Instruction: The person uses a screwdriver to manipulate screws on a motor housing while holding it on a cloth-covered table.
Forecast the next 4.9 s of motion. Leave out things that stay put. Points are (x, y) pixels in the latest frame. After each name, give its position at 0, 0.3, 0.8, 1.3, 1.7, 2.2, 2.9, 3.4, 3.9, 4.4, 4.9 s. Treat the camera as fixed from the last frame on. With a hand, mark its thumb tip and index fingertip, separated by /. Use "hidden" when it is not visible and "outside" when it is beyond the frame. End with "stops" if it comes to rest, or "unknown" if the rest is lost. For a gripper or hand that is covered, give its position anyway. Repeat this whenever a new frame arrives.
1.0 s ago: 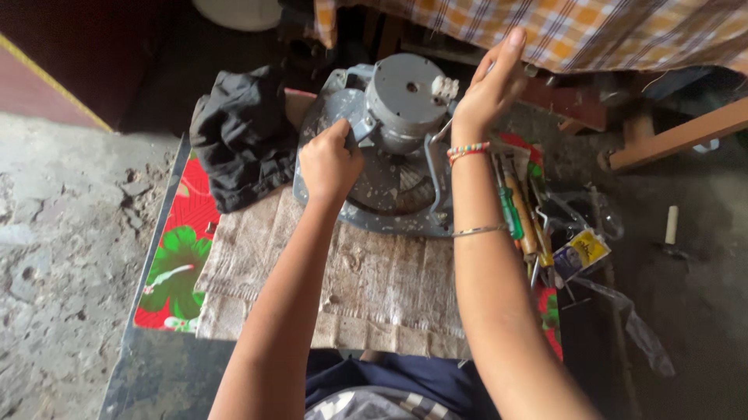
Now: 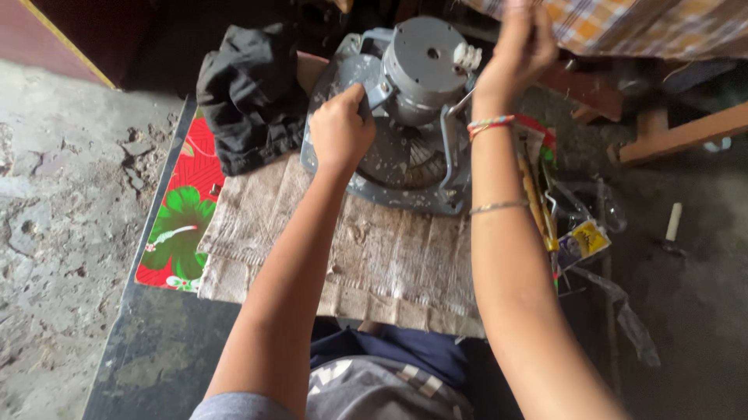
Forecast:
metal screwdriver: (477, 86) (477, 88) (485, 72) (489, 66) (491, 58) (480, 52) (493, 58) (401, 127) (376, 163) stops
right hand: (518, 1)/(500, 34) (518, 4)/(503, 44) (503, 4)/(490, 45) (500, 10)/(492, 59) outside/(494, 49) (468, 9)/(480, 51) (492, 6)/(500, 55) (368, 117)/(364, 117) (353, 149)/(373, 166) stops

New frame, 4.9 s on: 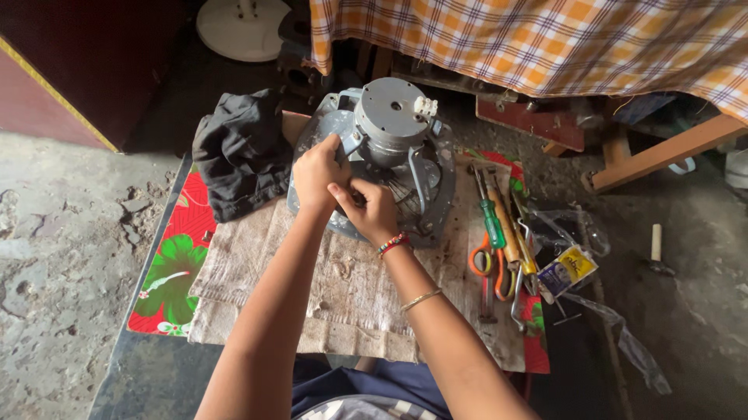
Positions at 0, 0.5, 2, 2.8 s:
metal screwdriver: (355, 196) (401, 190) (445, 135) (443, 139)
right hand: (331, 186)/(355, 202) (396, 177)/(389, 190) (481, 80)/(469, 83) (482, 94)/(471, 110)

